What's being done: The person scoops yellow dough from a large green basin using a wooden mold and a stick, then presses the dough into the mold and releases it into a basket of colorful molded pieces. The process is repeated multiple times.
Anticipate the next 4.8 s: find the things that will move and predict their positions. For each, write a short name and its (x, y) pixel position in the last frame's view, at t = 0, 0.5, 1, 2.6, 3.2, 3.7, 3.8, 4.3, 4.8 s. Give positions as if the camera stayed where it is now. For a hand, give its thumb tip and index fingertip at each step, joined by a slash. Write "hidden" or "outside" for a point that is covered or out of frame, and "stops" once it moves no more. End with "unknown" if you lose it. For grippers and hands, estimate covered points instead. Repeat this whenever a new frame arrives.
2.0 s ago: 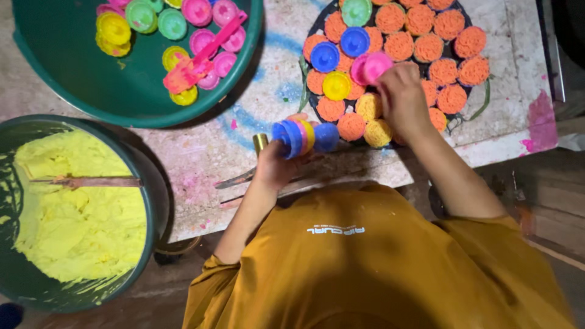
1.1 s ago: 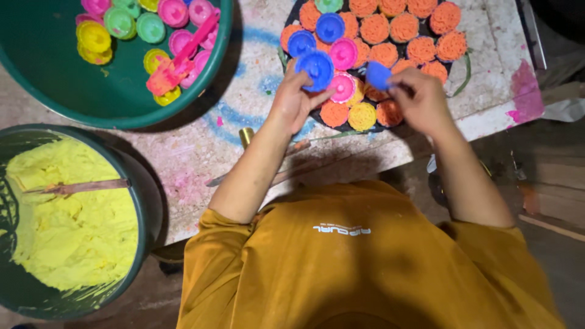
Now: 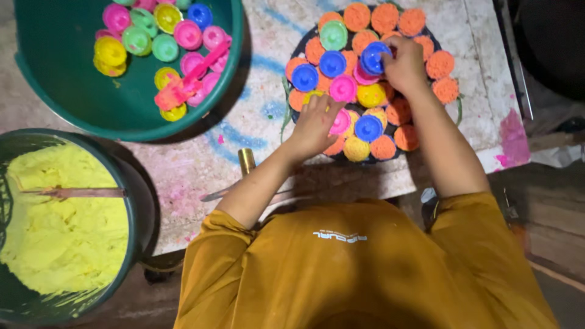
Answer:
stack of blue, pink and yellow cups: (374, 59) (362, 35) (351, 41) (317, 42) stops
bunch of green, yellow and pink cups: hidden hidden hidden (114, 56) (172, 66) (92, 34) (52, 38) (117, 135) (142, 157)
bunch of pink and yellow cups: hidden hidden hidden (190, 49) (203, 70) (246, 53) (258, 48) (370, 115) (377, 117)
left hand: (334, 136)/(345, 100) (337, 134)/(338, 99) (285, 138)/(277, 106) (141, 82)/(122, 59) (179, 81)/(157, 46) (101, 50)/(72, 21) (67, 50)/(26, 22) (128, 145)/(106, 126) (154, 162)/(137, 148)
right hand: (383, 54)/(384, 48) (372, 26)/(373, 19) (359, 30)/(359, 25) (179, 35)/outside (193, 78)/(173, 50) unknown

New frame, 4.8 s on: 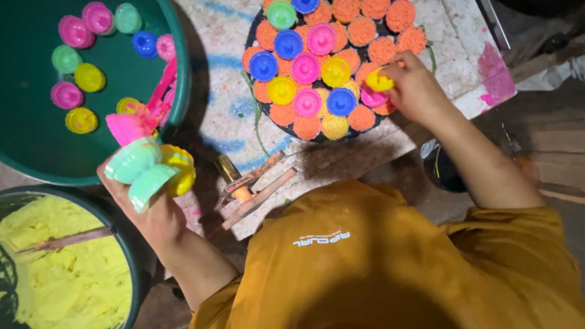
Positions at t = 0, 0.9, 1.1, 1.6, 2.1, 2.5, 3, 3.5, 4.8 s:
bunch of green, yellow and pink cups: (146, 164) (226, 166) (253, 156) (246, 154) (249, 156) (258, 155) (264, 152) (252, 164) (305, 130)
bunch of pink and yellow cups: (377, 88) (341, 53) (351, 63) (364, 51) (361, 82) (385, 97) (368, 108) stops
left hand: (160, 167)/(139, 156) (232, 174)/(221, 150) (262, 173)/(255, 147) (252, 168)/(245, 140) (257, 167)/(248, 142) (266, 167)/(258, 140) (270, 168)/(264, 138) (258, 177)/(251, 148) (304, 141)/(307, 113)
right hand: (388, 88)/(382, 72) (341, 62)/(336, 34) (353, 77)/(349, 62) (367, 71)/(371, 61) (372, 95)/(371, 87) (391, 90)/(394, 87) (373, 82)/(373, 72) (369, 90)/(365, 78) (372, 100)/(362, 80)

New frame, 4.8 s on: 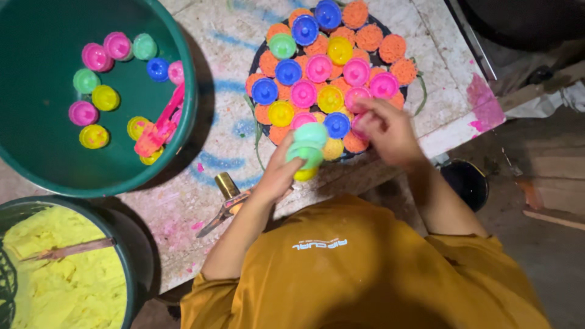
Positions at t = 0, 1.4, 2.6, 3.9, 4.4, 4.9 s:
wooden dough press with brass barrel: (232, 201) (232, 201) (232, 201) (232, 201) (232, 220) (288, 183)
wooden press plunger: (272, 218) (272, 218) (272, 218) (272, 218) (265, 218) (337, 134)
bunch of green, yellow and pink cups: (306, 150) (306, 143) (275, 148) (181, 145) (191, 127) (191, 127)
green plastic mold cup: (311, 136) (364, 45) (376, 41) stops
yellow plastic mold cup: hidden (300, 147) (246, 107) stops
left hand: (305, 160)/(308, 134) (294, 145)/(299, 114) (249, 161)/(248, 144) (150, 185)/(137, 157) (154, 157)/(127, 149) (199, 141)/(251, 111)
right hand: (371, 123)/(361, 105) (357, 49)/(356, 42) (264, 152)/(257, 147) (272, 132)/(272, 122) (276, 212)/(270, 200) (355, 141)/(338, 167)

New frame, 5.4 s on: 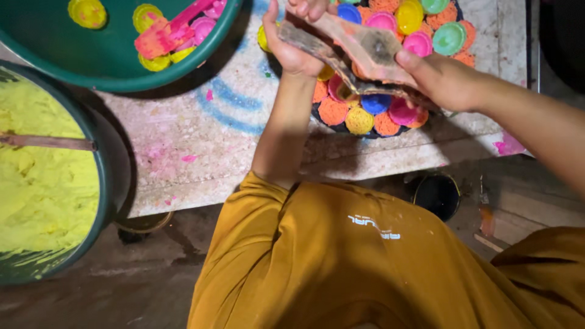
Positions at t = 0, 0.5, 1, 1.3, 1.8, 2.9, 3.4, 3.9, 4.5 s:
wooden dough press with brass barrel: (358, 73) (355, 65) (360, 58) (367, 56) (373, 46) (469, 115) (435, 277) outside outside
wooden press plunger: (375, 49) (369, 53) (376, 46) (383, 45) (393, 31) (490, 112) (374, 194) outside outside
left hand: (273, 4)/(293, 14) (275, 3)/(291, 14) outside/(303, 7) outside/(309, 5) outside (343, 112)/(341, 104) (360, 201)/(366, 179) outside outside
right hand: (405, 54)/(411, 101) (394, 62)/(401, 99) (403, 55)/(408, 92) (411, 49)/(419, 88) (421, 41)/(427, 76) (482, 141)/(434, 123) (401, 173)/(399, 166) outside/(302, 314) outside

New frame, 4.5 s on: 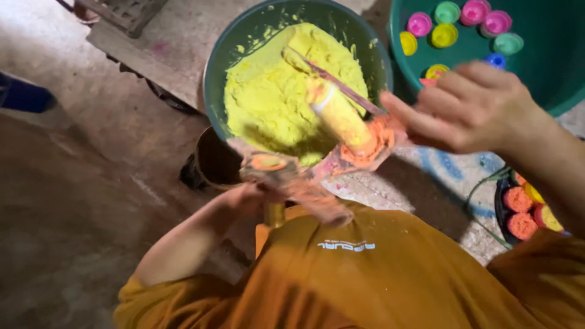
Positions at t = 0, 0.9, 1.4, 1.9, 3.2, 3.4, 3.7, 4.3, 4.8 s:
wooden dough press with brass barrel: (272, 175) (206, 168) (173, 122) (175, 117) (247, 107) (256, 118) (232, 99) (226, 91) (258, 124)
wooden press plunger: (361, 142) (211, 96) (161, 50) (157, 58) (292, 46) (299, 67) (245, 20) (232, 26) (303, 76)
wooden scooping stick: (340, 87) (322, 93) (321, 75) (306, 69) (343, 70) (353, 95) (280, 77) (300, 111) (351, 104)
left hand: (275, 190)/(284, 178) (233, 175)/(235, 160) (205, 116)/(204, 107) (198, 105)/(182, 95) (279, 104)/(262, 69) (276, 121)/(270, 90) (247, 85)/(223, 58) (235, 74)/(209, 46) (279, 106)/(274, 83)
right hand: (413, 126)/(398, 96) (385, 148)/(362, 124) (359, 99)/(362, 78) (327, 75)/(309, 65) (314, 91)/(311, 86) (322, 114)/(308, 103) (289, 108)/(275, 83) (306, 127)/(294, 106) (307, 122)/(300, 111)

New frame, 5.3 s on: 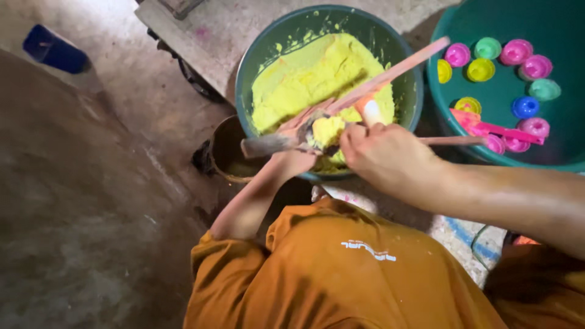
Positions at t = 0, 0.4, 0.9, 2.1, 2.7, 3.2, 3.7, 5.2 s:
wooden dough press with brass barrel: (309, 133) (311, 132) (300, 134) (298, 77) (416, 170) outside outside outside
wooden press plunger: (366, 96) (371, 90) (355, 84) (329, 11) (506, 149) outside outside outside
wooden scooping stick: (407, 141) (410, 146) (441, 137) (353, 133) (364, 101) stops
left hand: (331, 125)/(335, 94) (329, 136)/(335, 105) (327, 133)/(317, 90) (305, 70)/(299, 36) (411, 195)/(445, 195) outside outside outside
right hand: (367, 152)/(365, 141) (366, 148)/(362, 135) (419, 154)/(410, 136) (360, 138)/(356, 118) outside outside outside outside

